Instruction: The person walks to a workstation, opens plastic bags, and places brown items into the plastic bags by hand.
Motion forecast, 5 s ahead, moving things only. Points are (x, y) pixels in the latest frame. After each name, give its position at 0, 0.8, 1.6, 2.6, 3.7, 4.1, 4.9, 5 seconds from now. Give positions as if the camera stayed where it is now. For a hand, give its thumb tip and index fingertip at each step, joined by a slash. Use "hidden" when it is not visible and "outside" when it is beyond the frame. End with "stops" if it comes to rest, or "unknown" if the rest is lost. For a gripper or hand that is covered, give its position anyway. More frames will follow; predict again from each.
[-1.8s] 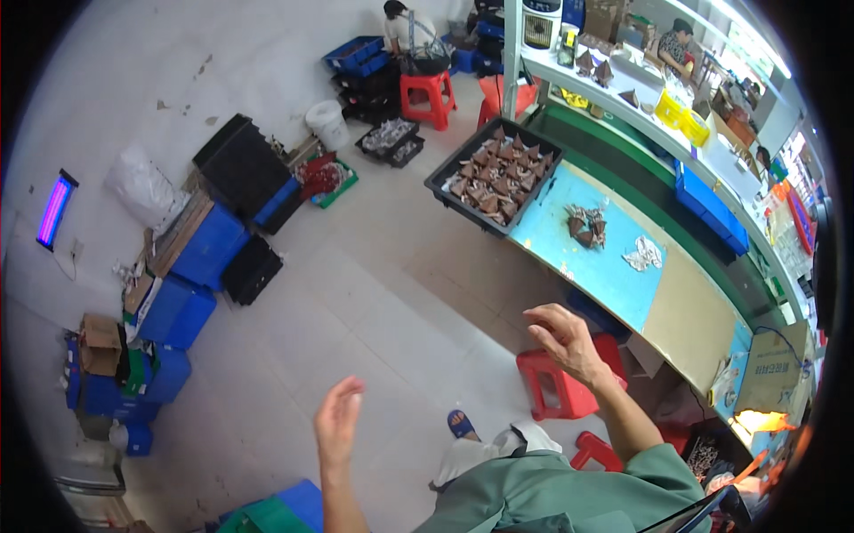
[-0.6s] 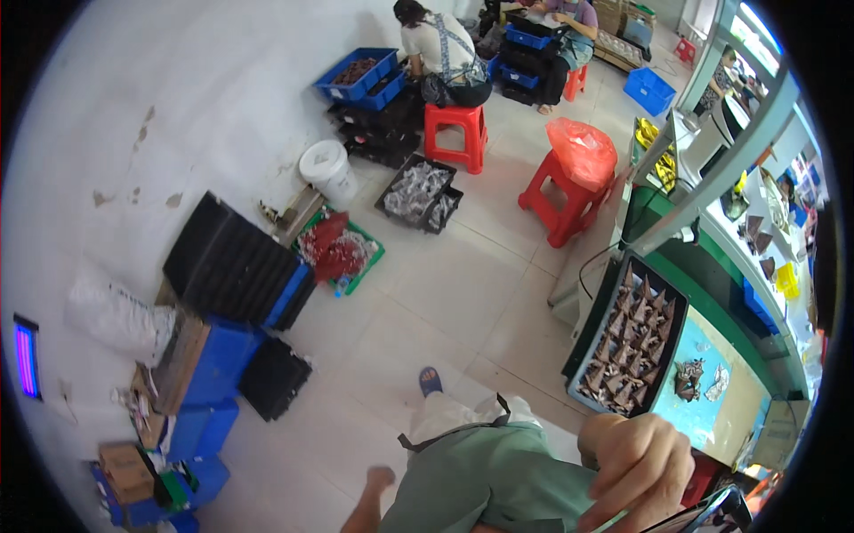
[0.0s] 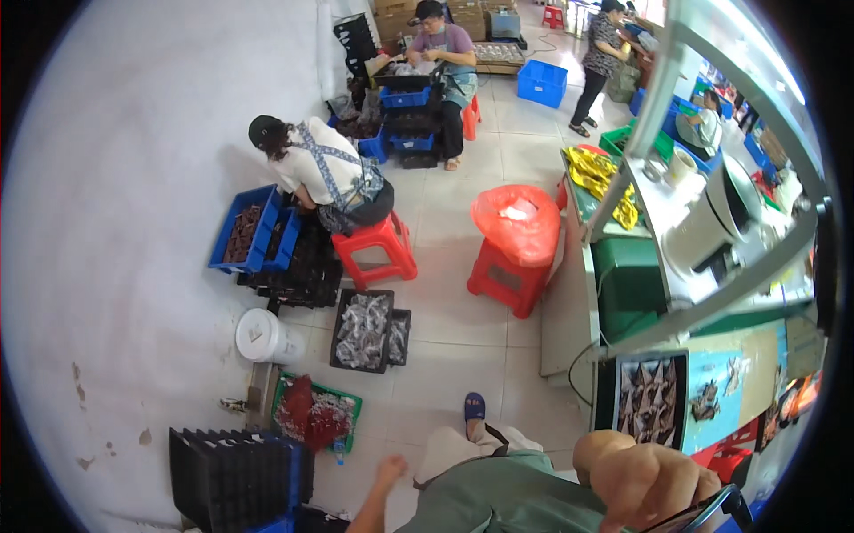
clear plastic bag: hidden hidden hidden hidden (441, 81) (436, 72) (425, 80) (423, 81)
bunch of clear plastic bags: hidden hidden hidden hidden (440, 78) (440, 78) (425, 88) (423, 90)
left hand: (402, 459)/(403, 456) (391, 334)/(398, 339) (414, 160)/(414, 164) (412, 111)/(411, 114) (402, 97)/(403, 99) (423, 71)/(427, 76) (420, 76)/(422, 78) (416, 74)/(417, 78)
right hand: outside (494, 226)/(492, 231) (515, 181)/(514, 186) (447, 91)/(450, 98) (448, 81)/(446, 80) (436, 78)/(437, 74) (426, 72)/(426, 76) (430, 76)/(431, 78)

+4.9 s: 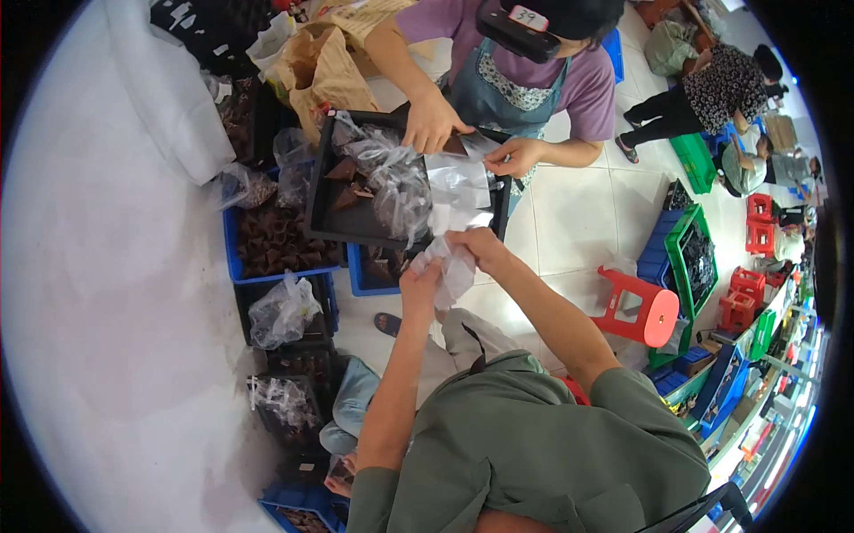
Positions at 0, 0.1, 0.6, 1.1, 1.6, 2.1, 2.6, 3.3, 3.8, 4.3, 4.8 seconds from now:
clear plastic bag: (451, 268) (443, 265) (436, 286) (496, 264) (468, 295) (462, 304) (495, 304) (446, 334) (421, 313) (416, 304) (400, 299)
bunch of clear plastic bags: (443, 264) (436, 264) (428, 282) (424, 246) (453, 196) (437, 209) stops
left hand: (437, 259)/(438, 254) (428, 261)/(427, 257) (424, 276)/(424, 273) (416, 237)/(422, 243) (445, 226)/(434, 192) (433, 221)/(432, 185) (492, 316)/(490, 304) (437, 319)/(436, 316) (407, 308)/(408, 303) (399, 300)/(405, 302) (378, 319)/(383, 321)
right hand: (445, 223)/(447, 237) (452, 222)/(455, 231) (443, 255)/(439, 265) (516, 262)/(511, 263) (493, 303)/(492, 301) (489, 310)/(486, 306) (511, 304)/(497, 313) (458, 321)/(456, 323) (415, 279)/(424, 300) (426, 282)/(429, 292) (426, 277)/(420, 281)

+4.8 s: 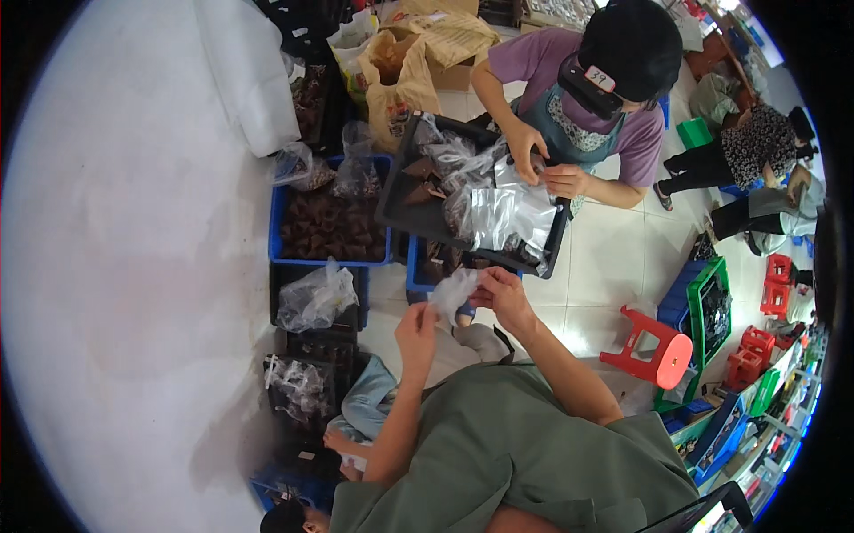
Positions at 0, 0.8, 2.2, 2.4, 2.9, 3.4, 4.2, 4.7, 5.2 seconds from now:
clear plastic bag: (454, 290) (440, 284) (381, 237) (407, 233) (440, 245) (437, 237) (430, 223) (428, 222) (430, 212)
brown cone-shaped piece: (419, 193) (419, 193) (438, 190) (411, 264) (442, 257) (435, 241) (429, 222) (433, 221) (435, 216)
left hand: (429, 306)/(433, 309) (416, 274)/(410, 260) (365, 272)/(364, 239) (388, 269)/(383, 231) (418, 277)/(414, 237) (415, 264)/(414, 225) (407, 255)/(414, 216) (387, 229)/(381, 218) (402, 222)/(403, 214)
right hand: (483, 273)/(475, 276) (444, 251)/(453, 250) (434, 206)/(437, 195) (398, 256)/(394, 250) (430, 233)/(444, 246) (437, 220)/(437, 235) (446, 200)/(446, 188) (458, 204)/(460, 201) (457, 217)/(457, 203)

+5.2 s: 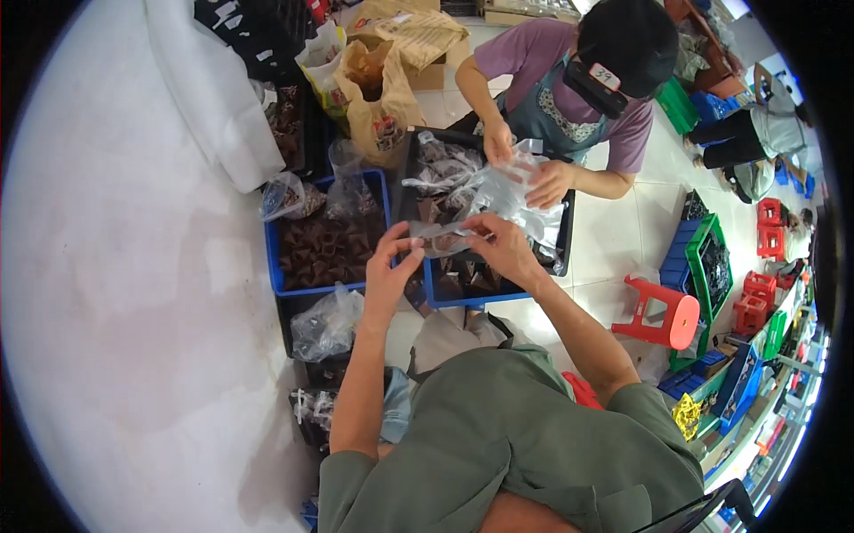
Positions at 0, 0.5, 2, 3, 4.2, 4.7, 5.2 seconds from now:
clear plastic bag: (443, 239) (458, 252) (470, 280) (475, 279) (454, 209) stops
bunch of clear plastic bags: (514, 203) (514, 203) (514, 203) (514, 203) (514, 203) (543, 217) (543, 231)
brown cone-shaped piece: (448, 241) (461, 255) (468, 281) (475, 282) (450, 213) stops
clear plastic bag: hidden hidden hidden hidden (539, 228) (531, 239) (530, 251)
left hand: (417, 253)/(415, 244) (455, 258)/(452, 237) (462, 255)/(465, 256) (461, 281)/(462, 274) (447, 264)/(445, 245) (521, 244)/(524, 254) (512, 236)/(517, 237)
right hand: (471, 239)/(467, 224) (483, 248)/(469, 236) (487, 276)/(490, 271) (482, 280)/(477, 276) (532, 248)/(534, 243) (523, 264)/(535, 262) (538, 275)/(544, 276)

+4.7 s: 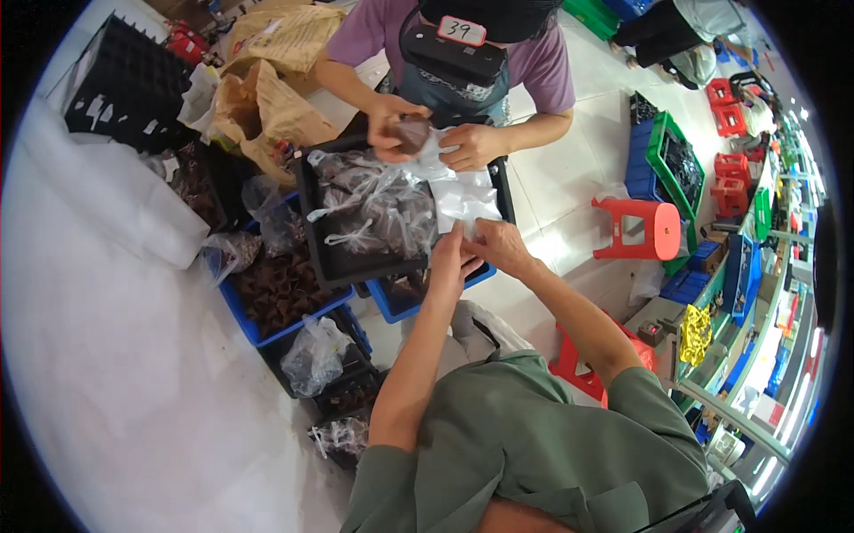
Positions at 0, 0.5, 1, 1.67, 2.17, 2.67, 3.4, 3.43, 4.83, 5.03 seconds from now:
bunch of clear plastic bags: (466, 207) (469, 215) (444, 210) (409, 211) (394, 212) stops
clear plastic bag: (470, 216) (473, 228) (490, 265) (493, 299) (457, 307) (451, 338) (432, 334) (433, 334) (463, 328) (446, 338)
left hand: (459, 228)/(467, 236) (449, 218)/(455, 217) (441, 207)/(435, 202) (377, 218)/(349, 209) (434, 313)/(436, 308) (439, 346)/(444, 334) (455, 361)/(445, 352) (450, 357)/(441, 348) (452, 360)/(450, 353) (446, 360)/(439, 347)
right hand: (468, 248)/(482, 241) (487, 257)/(494, 255) (518, 295)/(530, 295) (511, 323)/(510, 318) (467, 360)/(461, 354) (458, 344)/(436, 317) (455, 338)/(457, 335) (454, 340)/(456, 336) (442, 298)/(435, 294) (409, 282)/(394, 283)

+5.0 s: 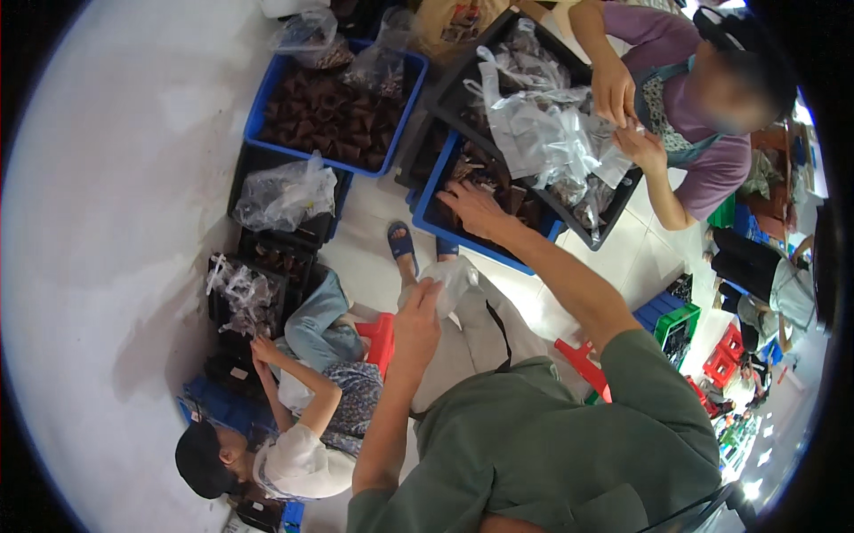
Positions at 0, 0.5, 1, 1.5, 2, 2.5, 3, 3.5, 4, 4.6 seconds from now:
clear plastic bag: (447, 282) (432, 277) (451, 259) (472, 250) (463, 237) (470, 229) (481, 234) (473, 233) (490, 238) (485, 258)
brown cone-shaped piece: (450, 208) (453, 207) (494, 208) (482, 251) (470, 236) (479, 236) (482, 240) (476, 237) (494, 248) (488, 271)
left hand: (432, 303)/(439, 284) (424, 303)/(416, 276) (437, 284)/(431, 255) (457, 270)/(455, 234) (446, 249)/(452, 229) (432, 228)/(433, 212) (454, 235)/(452, 233) (454, 247)/(454, 239) (492, 245)/(491, 220) (488, 241)/(494, 254)
right hand: (455, 206)/(441, 194) (460, 209)/(438, 203) (503, 228)/(493, 182) (486, 265)/(481, 228) (473, 245)/(480, 215) (509, 247)/(501, 237) (515, 248)/(505, 240) (505, 249)/(491, 244) (520, 230)/(511, 223) (503, 237)/(494, 225)

